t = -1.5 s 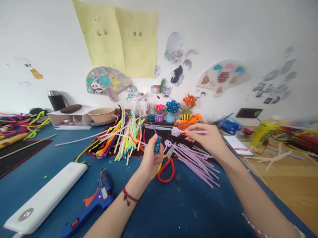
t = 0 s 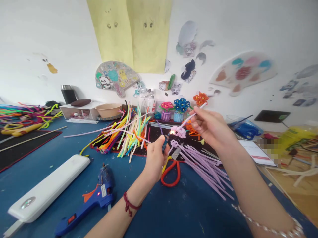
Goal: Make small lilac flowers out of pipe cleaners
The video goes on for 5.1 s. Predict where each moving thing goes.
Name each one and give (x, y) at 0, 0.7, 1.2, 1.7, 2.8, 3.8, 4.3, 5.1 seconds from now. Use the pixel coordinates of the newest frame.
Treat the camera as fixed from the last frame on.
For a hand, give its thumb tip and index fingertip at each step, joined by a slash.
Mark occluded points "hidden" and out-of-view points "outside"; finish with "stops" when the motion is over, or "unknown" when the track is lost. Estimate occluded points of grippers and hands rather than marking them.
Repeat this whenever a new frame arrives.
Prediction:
blue lighter: (164, 143) (165, 145) hidden hidden hidden (181, 137) (176, 137) (182, 138)
lilac pipe cleaner flower with stem: (179, 132) (177, 132) (205, 113) (208, 113) (185, 120) stops
lilac pipe cleaner flower with stem: (174, 143) (174, 143) (174, 143) (174, 143) (170, 144) (194, 119) (193, 119) (188, 120)
left hand: (165, 134)/(166, 154) (165, 135)/(166, 154) (198, 165)/(181, 185) (194, 161)/(179, 182) (200, 174)/(182, 195) (183, 127)/(183, 145) (176, 126)/(178, 144) (185, 131)/(182, 147)
right hand: (192, 108)/(192, 114) (190, 109)/(189, 115) (205, 105)/(209, 100) (207, 103)/(212, 103) (169, 145)/(167, 148) (206, 105)/(206, 108) (204, 107)/(206, 109) (201, 108)/(201, 112)

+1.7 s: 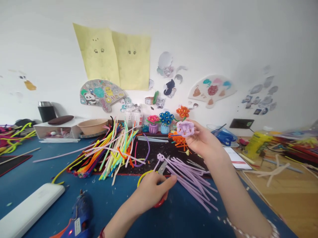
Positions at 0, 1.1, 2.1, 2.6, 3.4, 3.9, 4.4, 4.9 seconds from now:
blue lighter: hidden hidden (164, 153) (159, 153) (165, 153) (166, 154) (156, 155) (161, 156)
lilac pipe cleaner flower with stem: (185, 128) (170, 134) stops
lilac pipe cleaner flower with stem: (161, 157) (157, 159) (174, 134) (174, 134) (170, 135) (173, 134) (189, 132) (192, 129)
left hand: (177, 177)/(165, 201) (181, 190)/(167, 217) (165, 143)/(166, 160) (159, 142)/(161, 160) (166, 146)/(165, 163) (168, 147)/(165, 164) (157, 144)/(160, 160) (164, 145)/(165, 162)
right hand: (184, 119)/(187, 120) (156, 161)/(154, 164) (183, 121)/(184, 123) (183, 122)/(184, 124) (180, 124)/(180, 127) (182, 123)/(184, 125) (185, 122)/(190, 123) (186, 122)/(192, 121)

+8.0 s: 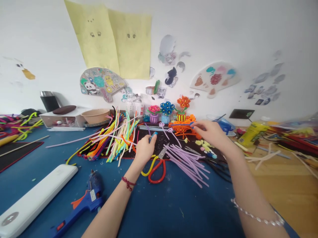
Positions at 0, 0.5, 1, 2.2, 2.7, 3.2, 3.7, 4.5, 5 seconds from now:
blue lighter: (154, 136) (162, 135) stops
small bunch of lilac pipe cleaners: hidden hidden (177, 149) (168, 142) (171, 146) (170, 144) (170, 144) stops
left hand: (156, 138)/(155, 139) (156, 136)/(158, 130) (176, 146)/(176, 148) (165, 138)/(165, 141) (172, 142)/(171, 144) stops

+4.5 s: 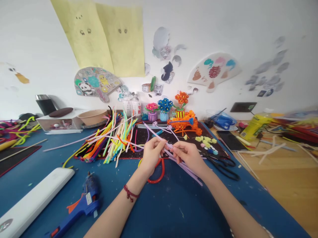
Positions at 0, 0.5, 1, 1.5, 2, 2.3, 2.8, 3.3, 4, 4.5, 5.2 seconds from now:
small bunch of lilac pipe cleaners: (167, 144) (168, 145) (169, 145) (180, 143) (193, 139) (182, 144) (182, 147) (177, 148) (173, 152) (174, 155) (174, 157)
left hand: (167, 140)/(166, 144) (166, 140)/(167, 143) (169, 141)/(168, 144) (175, 154)/(176, 153) (169, 156)/(169, 160) (168, 150)/(167, 155) (171, 159)/(171, 163) (175, 156)/(176, 164) (177, 149)/(173, 157) (180, 152)/(172, 160) (177, 151)/(172, 158)
right hand: (171, 147)/(172, 152) (173, 145)/(170, 149) (169, 159)/(166, 155) (177, 144)/(175, 151) (187, 135)/(185, 144) (177, 141)/(178, 151) (178, 145)/(182, 154) (176, 145)/(179, 160) (168, 162)/(173, 173) (169, 165)/(173, 176) (169, 165)/(173, 174)

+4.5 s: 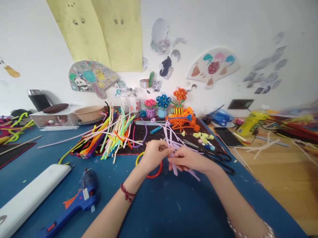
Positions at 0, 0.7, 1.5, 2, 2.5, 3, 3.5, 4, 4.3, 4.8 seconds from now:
small bunch of lilac pipe cleaners: (172, 151) (171, 153) (185, 138) (180, 141) (176, 144) (170, 152) (173, 154) (172, 150) stops
left hand: (177, 148)/(170, 156) (175, 146)/(170, 154) (167, 130)/(167, 130) (177, 144)/(174, 148) (175, 141)/(168, 147) (176, 140)/(166, 147) (180, 147)/(173, 152) (178, 139)/(169, 149) stops
right hand: (166, 160)/(170, 171) (166, 161)/(171, 169) (179, 138)/(179, 145) (175, 141)/(181, 150) (171, 144)/(175, 152) (167, 156)/(173, 163) (167, 161)/(174, 168) (169, 165)/(173, 172) (170, 161)/(173, 169) (169, 156)/(178, 163)

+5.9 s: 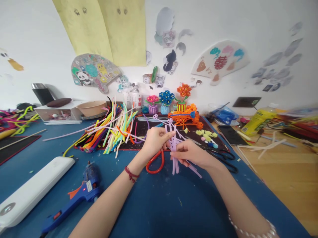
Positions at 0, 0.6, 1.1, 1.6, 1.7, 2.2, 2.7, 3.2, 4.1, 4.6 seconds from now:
small bunch of lilac pipe cleaners: (173, 146) (173, 144) (172, 141) (174, 141) (174, 141) (175, 140) (175, 138) (183, 143) (182, 150) (181, 150)
left hand: (177, 132)/(169, 143) (182, 140)/(173, 143) (177, 133)/(168, 139) (180, 137)/(173, 145) (180, 137)/(172, 146) (182, 134)/(177, 139) (177, 130)/(175, 135) (170, 138)/(181, 134) (177, 146)/(184, 145) (179, 147)/(181, 146)
right hand: (169, 154)/(178, 162) (169, 156)/(173, 162) (171, 154)/(176, 161) (173, 152)/(179, 161) (173, 153)/(179, 161) (174, 150)/(180, 159) (176, 147)/(180, 156) (179, 149)/(182, 155) (181, 151)/(187, 158) (176, 158)/(182, 162)

